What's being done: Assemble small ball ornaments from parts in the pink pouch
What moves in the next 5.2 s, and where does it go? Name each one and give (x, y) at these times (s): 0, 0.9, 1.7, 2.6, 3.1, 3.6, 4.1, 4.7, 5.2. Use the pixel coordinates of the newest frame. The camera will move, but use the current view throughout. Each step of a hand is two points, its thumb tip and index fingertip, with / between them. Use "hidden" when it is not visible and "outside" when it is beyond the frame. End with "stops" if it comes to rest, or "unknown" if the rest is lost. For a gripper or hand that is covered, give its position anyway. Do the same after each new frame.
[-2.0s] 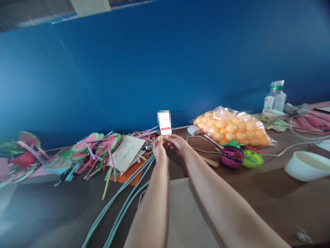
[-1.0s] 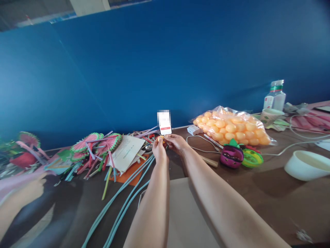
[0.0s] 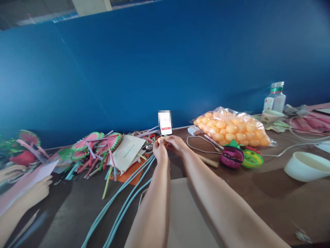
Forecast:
wooden-handled hammer: (207, 161) (207, 161) (207, 161) (207, 161) (209, 161) (198, 147) (200, 144) stops
left hand: (161, 138)/(163, 138) (161, 138)/(162, 138) (161, 136)/(162, 135) (161, 135)/(162, 134) (157, 139)/(157, 138) (155, 139)/(156, 139) stops
right hand: (162, 138)/(167, 140) (162, 138)/(166, 139) (162, 135)/(165, 139) (165, 134)/(164, 136) (174, 150)/(177, 144) (172, 134)/(169, 130) (170, 136)/(167, 133) stops

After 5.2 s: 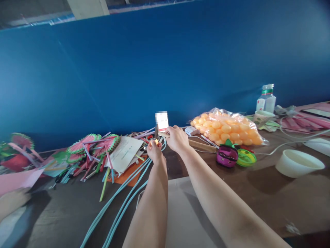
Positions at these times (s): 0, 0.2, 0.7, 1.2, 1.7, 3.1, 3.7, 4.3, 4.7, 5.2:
wooden-handled hammer: (195, 144) (196, 144) (196, 144) (196, 144) (196, 144) (197, 144) (199, 147) (202, 154) (205, 160) (205, 160)
right hand: (169, 136)/(166, 133) (168, 137)/(166, 134) (168, 137)/(165, 135) (168, 136)/(166, 134) (168, 136)/(166, 134) (168, 137)/(166, 135) (171, 137)/(169, 134) (174, 147)/(174, 143) (175, 149)/(174, 145) (167, 142)/(165, 141)

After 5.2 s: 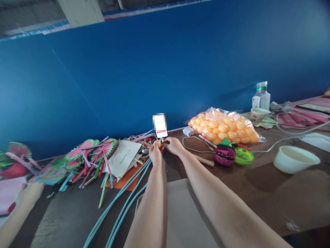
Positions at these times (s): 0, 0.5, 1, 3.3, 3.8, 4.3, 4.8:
tiny metal ornament part: hidden hidden hidden hidden hidden (211, 138) (159, 133)
left hand: (156, 141)/(157, 141) (157, 140)/(159, 140) (159, 139)/(161, 139) (163, 140)/(163, 142) stops
right hand: (164, 144)/(162, 143) (160, 141)/(159, 142) (160, 139)/(160, 141) (225, 149)/(229, 153) (223, 153)/(222, 156) (212, 139)/(210, 139) (159, 134)/(160, 134)

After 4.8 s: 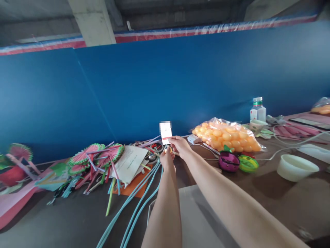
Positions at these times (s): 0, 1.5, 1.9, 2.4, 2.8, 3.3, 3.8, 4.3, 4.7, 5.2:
tiny metal ornament part: (168, 139) (171, 146) (172, 145) (170, 146) (169, 146) hidden hidden hidden hidden hidden
left hand: (170, 146)/(170, 148) (170, 146)/(168, 145) (171, 146)/(167, 144) (166, 146)/(164, 144) stops
right hand: (168, 140)/(169, 140) (171, 144)/(172, 146) (173, 142)/(174, 144) (170, 146)/(170, 146) stops

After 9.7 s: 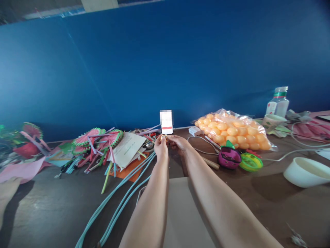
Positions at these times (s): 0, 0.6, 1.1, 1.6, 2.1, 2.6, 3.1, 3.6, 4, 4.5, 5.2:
wooden-handled hammer: (210, 163) (210, 163) (210, 163) (210, 163) (210, 163) (210, 163) (210, 163) (207, 162) (197, 146) stops
left hand: (163, 136)/(162, 134) (163, 136)/(163, 134) (163, 136)/(162, 134) (162, 137)/(163, 135) (162, 138)/(162, 137) (162, 139)/(162, 137) (163, 138)/(161, 135) (158, 140)/(159, 138) stops
right hand: (166, 137)/(168, 138) (166, 137)/(168, 138) (166, 136)/(168, 138) (165, 137)/(167, 138) (164, 138)/(167, 139) (164, 139)/(166, 140) (165, 135)/(168, 139) (176, 149)/(176, 145) (173, 135)/(171, 130) (172, 136)/(169, 133) (170, 135)/(168, 132)

